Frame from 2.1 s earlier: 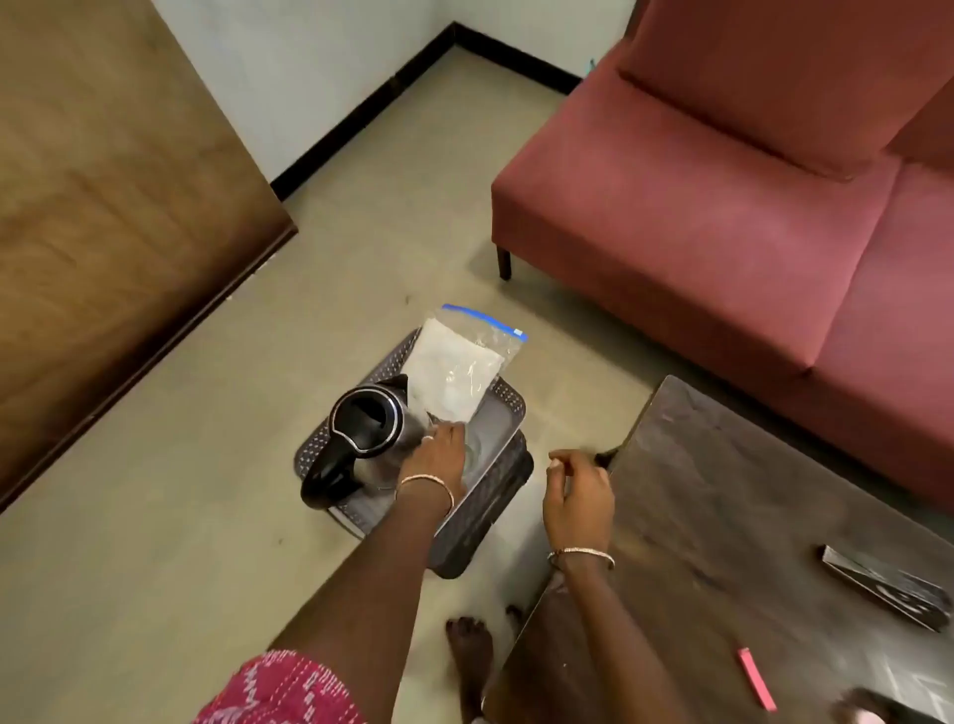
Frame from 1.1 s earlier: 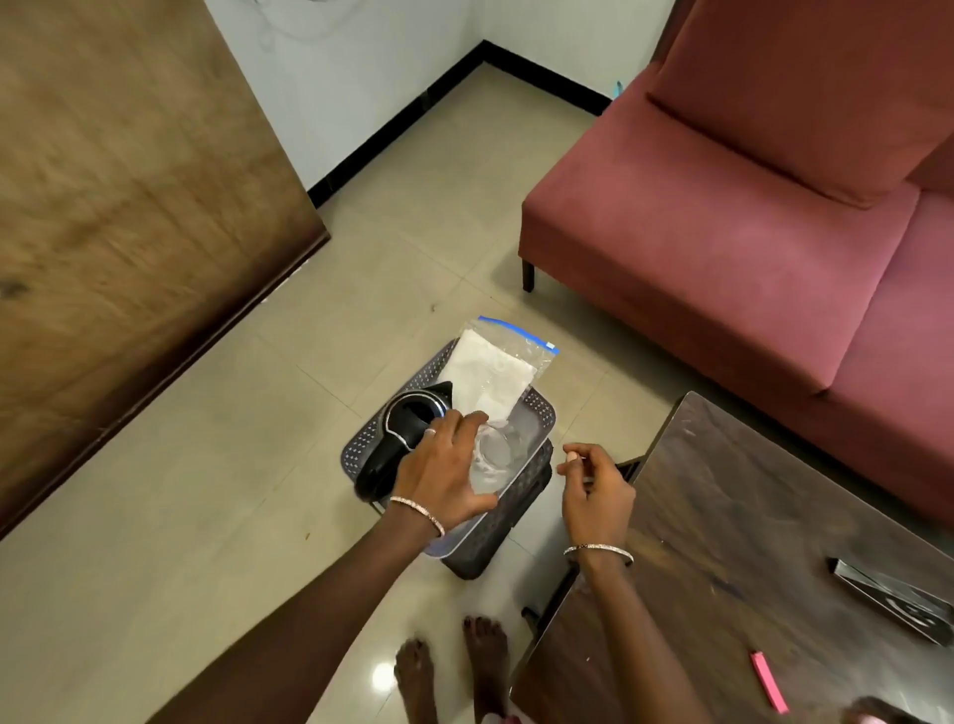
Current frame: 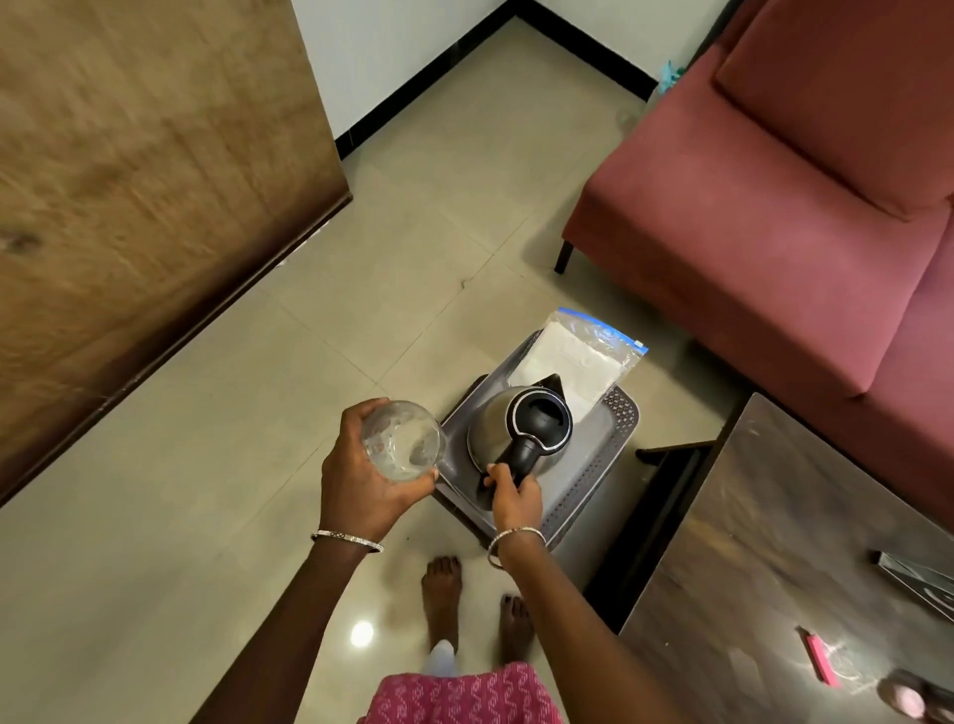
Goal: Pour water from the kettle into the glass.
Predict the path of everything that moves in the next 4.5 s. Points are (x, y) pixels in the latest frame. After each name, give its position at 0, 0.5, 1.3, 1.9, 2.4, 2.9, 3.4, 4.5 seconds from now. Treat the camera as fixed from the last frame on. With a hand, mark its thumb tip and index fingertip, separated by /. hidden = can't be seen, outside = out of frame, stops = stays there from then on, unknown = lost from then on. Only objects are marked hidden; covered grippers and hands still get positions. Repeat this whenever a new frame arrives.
steel electric kettle: (519, 430) (530, 454) (576, 464) (610, 497) (618, 496) (622, 489) (618, 479) (619, 490)
clear drinking glass: (400, 440) (421, 423) (444, 423) (458, 463) (469, 469) (466, 458) (460, 444) (458, 449)
left hand: (439, 478)/(389, 406) (452, 466)/(415, 391) (477, 474)/(444, 387) (487, 515)/(457, 422) (500, 522)/(470, 433) (501, 508)/(464, 417) (494, 493)/(455, 404) (490, 501)/(450, 410)
right hand: (489, 468)/(491, 477) (542, 482)/(552, 500) (630, 472)/(655, 461) (625, 493)/(667, 469) (631, 492)/(676, 471) (635, 486)/(677, 465) (626, 471)/(668, 454) (614, 476)/(664, 463)

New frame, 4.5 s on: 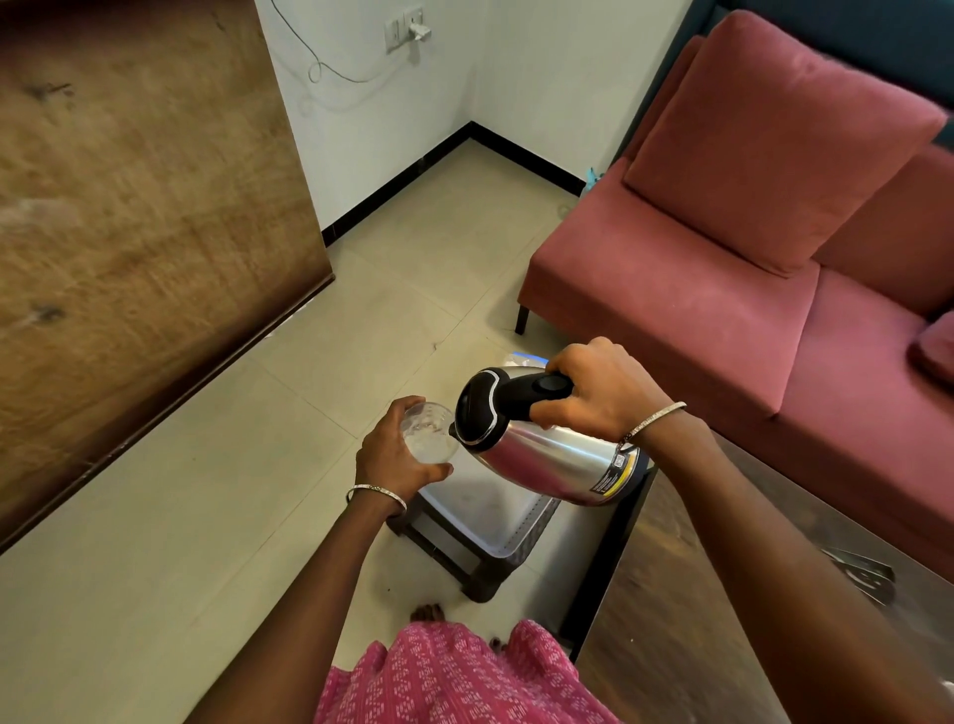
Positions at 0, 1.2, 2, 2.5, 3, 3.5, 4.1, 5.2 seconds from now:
steel electric kettle: (543, 437) (541, 426) (537, 419) (540, 421) (545, 422) (546, 427) stops
right hand: (529, 410)/(563, 403) (530, 395)/(561, 389) (520, 385)/(553, 380) (523, 386)/(553, 381) (527, 387)/(558, 379) (530, 392)/(563, 384) (529, 395)/(560, 386) (562, 406)/(584, 408)

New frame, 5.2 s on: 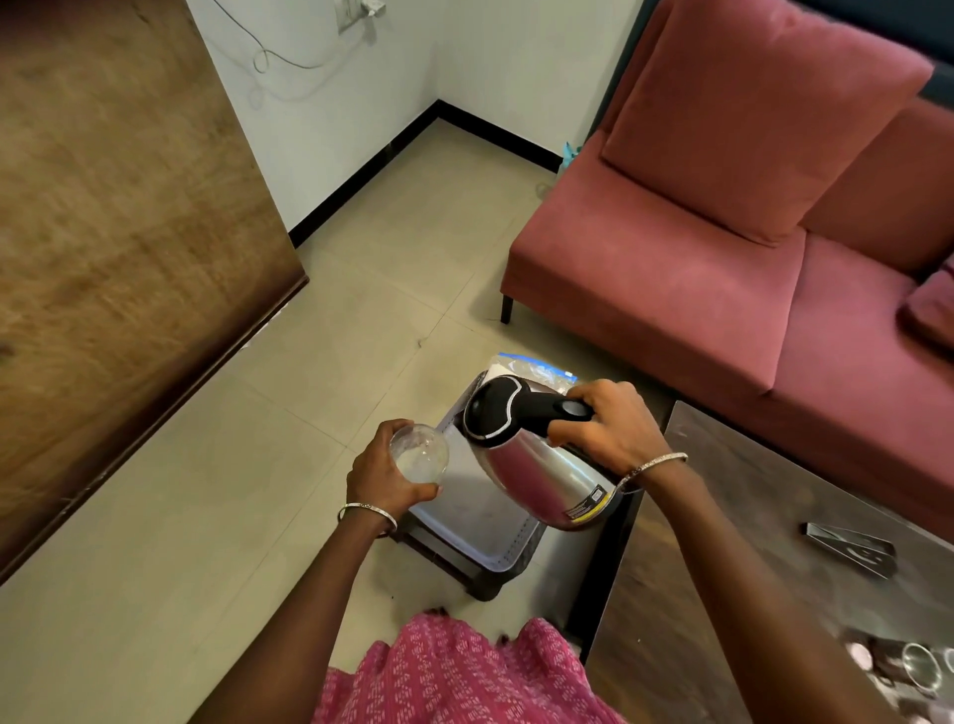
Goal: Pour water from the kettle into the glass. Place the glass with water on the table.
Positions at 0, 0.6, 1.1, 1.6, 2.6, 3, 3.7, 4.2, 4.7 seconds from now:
steel electric kettle: (537, 452) (486, 444) (466, 459) (468, 471) (476, 457) (467, 456) stops
clear drinking glass: (419, 452) (382, 465) (365, 477) (377, 477) (364, 498) (417, 519) outside outside outside
left hand: (446, 493)/(412, 428) (413, 498)/(374, 440) (399, 506)/(356, 451) (410, 509)/(369, 451) (399, 536)/(356, 473) (445, 564)/(413, 485) outside/(833, 723) outside outside
right hand: (550, 435)/(574, 433) (494, 443)/(501, 444) (469, 474)/(479, 473) (470, 499)/(486, 511) (432, 474)/(445, 486) (489, 517)/(476, 523) outside/(817, 712) outside outside

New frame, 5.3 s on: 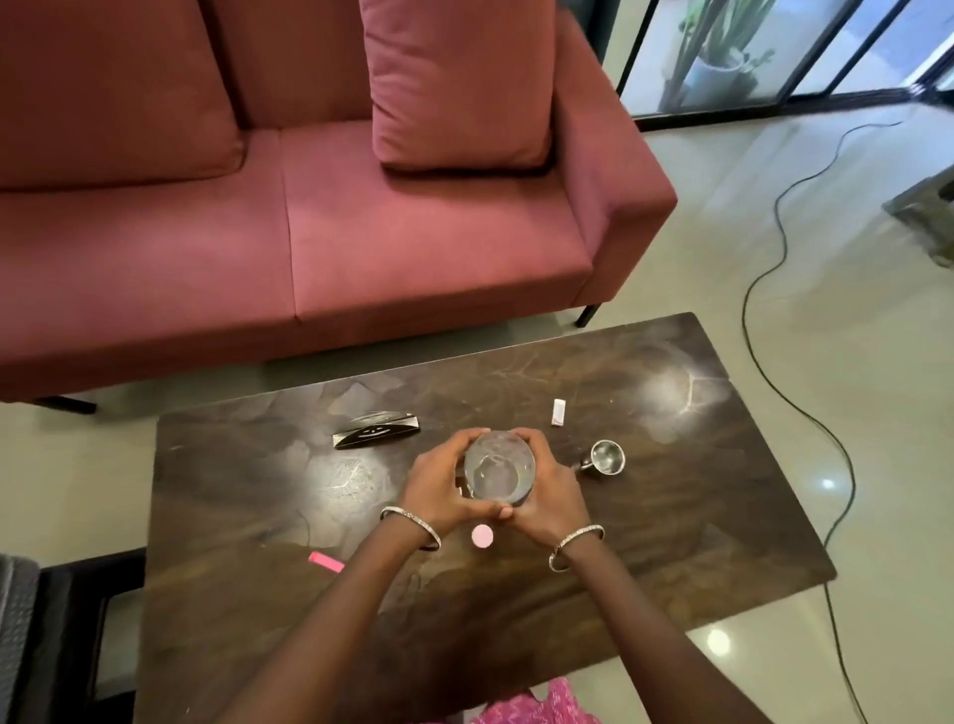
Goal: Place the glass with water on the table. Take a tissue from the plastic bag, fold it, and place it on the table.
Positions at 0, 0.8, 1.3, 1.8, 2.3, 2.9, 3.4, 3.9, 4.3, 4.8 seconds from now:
clear drinking glass: (498, 467) (471, 400) stops
left hand: (517, 517)/(492, 436) (487, 419)/(463, 379) (481, 428)/(456, 389) (454, 445)/(449, 439) (399, 516)/(404, 511) outside outside outside outside outside
right hand: (482, 503)/(509, 439) (469, 421)/(476, 375) (466, 419)/(471, 381) (517, 418)/(508, 410) (466, 481)/(452, 480) outside outside outside outside outside

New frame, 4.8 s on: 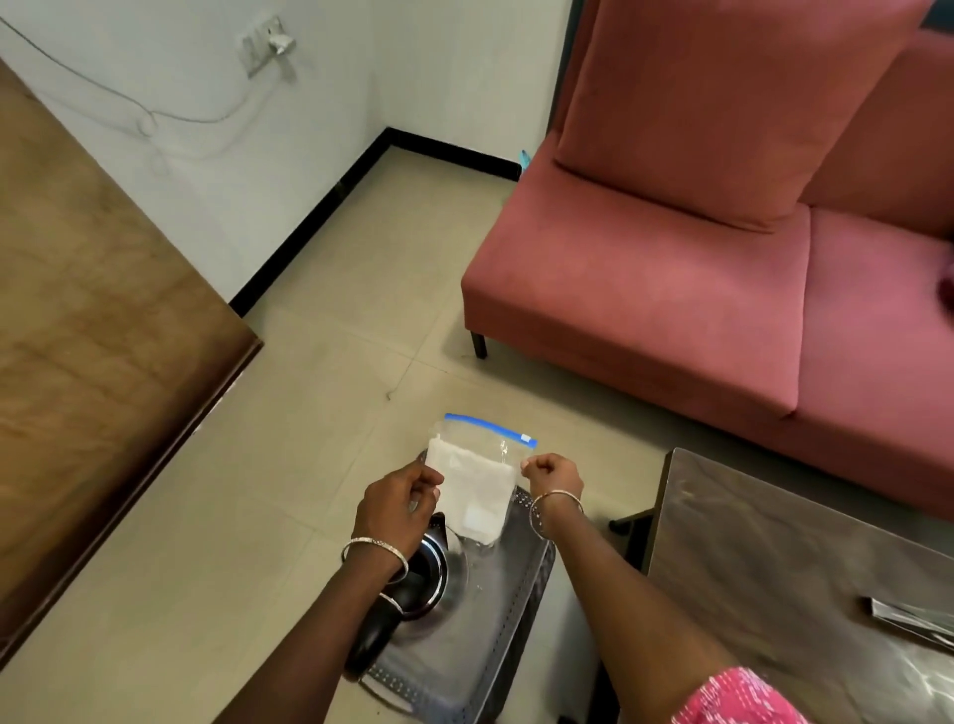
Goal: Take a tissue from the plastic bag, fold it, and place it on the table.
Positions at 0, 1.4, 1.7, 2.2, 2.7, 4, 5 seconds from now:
zip bag of tissues: (477, 482) outside outside hidden outside outside outside
left hand: (433, 494)/(442, 486) outside outside unknown
right hand: (527, 469)/(525, 471) outside unknown

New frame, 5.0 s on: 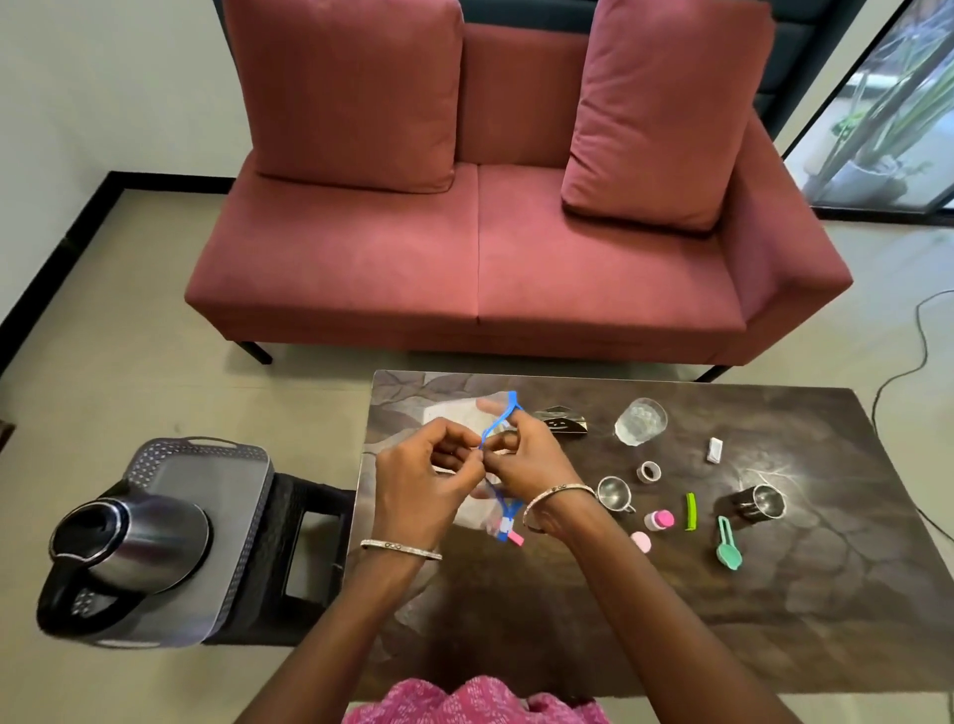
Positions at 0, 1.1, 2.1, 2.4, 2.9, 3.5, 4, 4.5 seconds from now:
zip bag of tissues: (471, 455) (459, 459) (456, 455) (450, 454) (445, 463) (438, 510) (420, 507) (421, 495)
white tissue: hidden hidden (551, 395) (616, 387) (519, 477) (519, 509) (513, 472) (489, 453)
left hand: (478, 450)/(479, 443) (390, 429)/(413, 421) (404, 439)/(417, 438) (396, 443)/(410, 446) (395, 452)/(411, 452) (404, 522)/(407, 517) (409, 544)/(408, 540) (445, 462)/(446, 470)
right hand: (477, 461)/(474, 410) (506, 440)/(516, 439) (591, 383)/(592, 397) (674, 380)/(696, 358) (522, 433)/(526, 468) (523, 484)/(531, 485) (531, 472)/(520, 460) (514, 468)/(507, 444)

